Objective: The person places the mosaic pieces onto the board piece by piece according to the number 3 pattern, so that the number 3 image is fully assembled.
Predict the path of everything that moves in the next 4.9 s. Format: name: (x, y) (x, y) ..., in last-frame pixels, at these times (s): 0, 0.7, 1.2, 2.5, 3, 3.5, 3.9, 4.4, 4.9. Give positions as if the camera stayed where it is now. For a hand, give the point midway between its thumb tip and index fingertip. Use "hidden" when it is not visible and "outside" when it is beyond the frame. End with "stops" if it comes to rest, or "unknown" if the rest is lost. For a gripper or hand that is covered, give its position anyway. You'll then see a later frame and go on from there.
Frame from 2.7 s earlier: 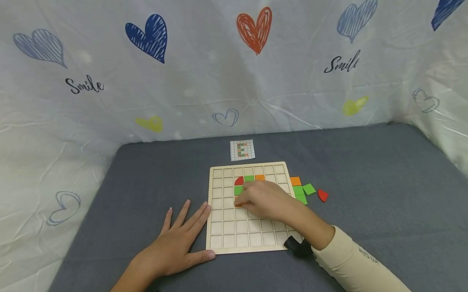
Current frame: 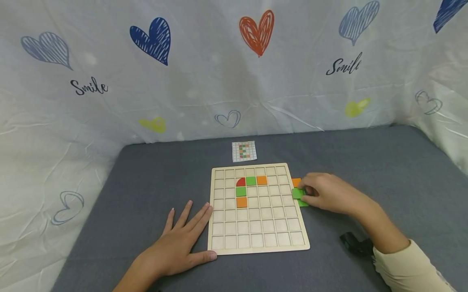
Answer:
green square tile: (298, 194) (284, 199) (275, 198) (253, 201) stops
right hand: (300, 196) (285, 200) (277, 201) (260, 203) (261, 203) (275, 199) (293, 196) (306, 204) (309, 210)

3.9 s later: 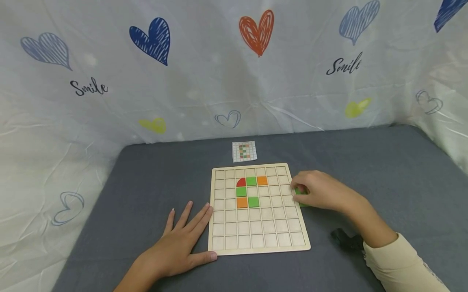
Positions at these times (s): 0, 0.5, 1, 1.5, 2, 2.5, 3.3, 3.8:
green square tile: (303, 204) (303, 201) (306, 208) (306, 205) (301, 206) (288, 207) (265, 210) (253, 213)
right hand: (293, 196) (306, 204) (310, 210) (308, 209) (305, 208) (293, 211) (274, 212) (260, 214)

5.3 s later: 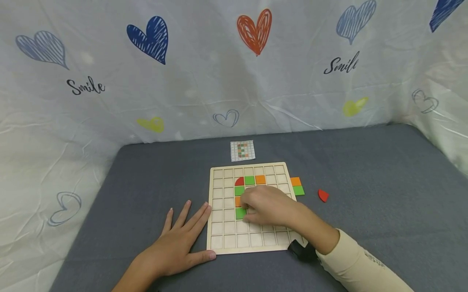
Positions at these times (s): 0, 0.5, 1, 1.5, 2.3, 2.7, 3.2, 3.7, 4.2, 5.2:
red quarter-circle tile: (322, 195) (322, 195) hidden hidden hidden hidden (323, 194) (319, 194) (318, 196) (308, 197)
right hand: (248, 215) (252, 215) (280, 204) (301, 196) (300, 190) (302, 192) (316, 193) (322, 194) (318, 197) (310, 203)

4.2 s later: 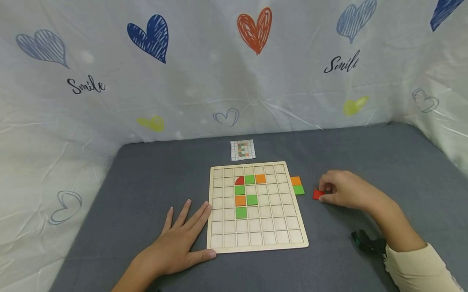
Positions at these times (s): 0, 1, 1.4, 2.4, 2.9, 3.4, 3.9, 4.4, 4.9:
red quarter-circle tile: (318, 195) (309, 197) (291, 205) (254, 220) (242, 223) stops
right hand: (318, 196) (311, 202) (295, 210) (261, 223) (248, 224) (245, 226) (257, 226) (298, 197) (303, 196)

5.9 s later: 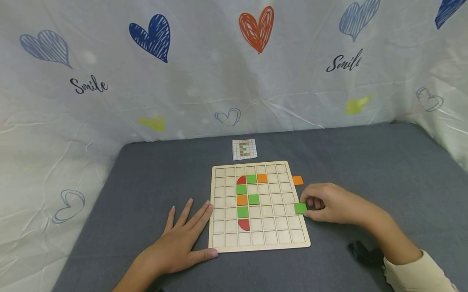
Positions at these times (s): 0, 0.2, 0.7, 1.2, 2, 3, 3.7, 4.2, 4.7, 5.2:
green square tile: (301, 208) (298, 212) (293, 219) (285, 220) (259, 223) stops
orange square tile: (298, 180) (298, 180) (298, 180) (298, 180) (298, 180) (298, 180) (298, 182) (301, 187) (296, 199) (284, 213)
right hand: (304, 211) (301, 216) (297, 222) (288, 222) (265, 224) (267, 222) (298, 184) (303, 190) (299, 202) (290, 213)

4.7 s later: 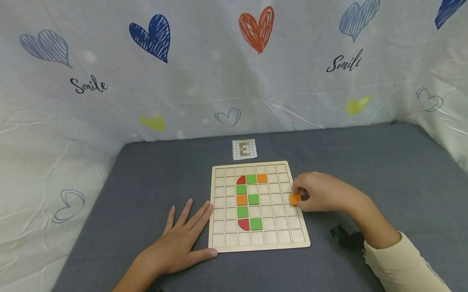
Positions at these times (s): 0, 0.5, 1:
orange square tile: (295, 199) (284, 213) (270, 222)
right hand: (298, 203) (289, 213) (275, 223)

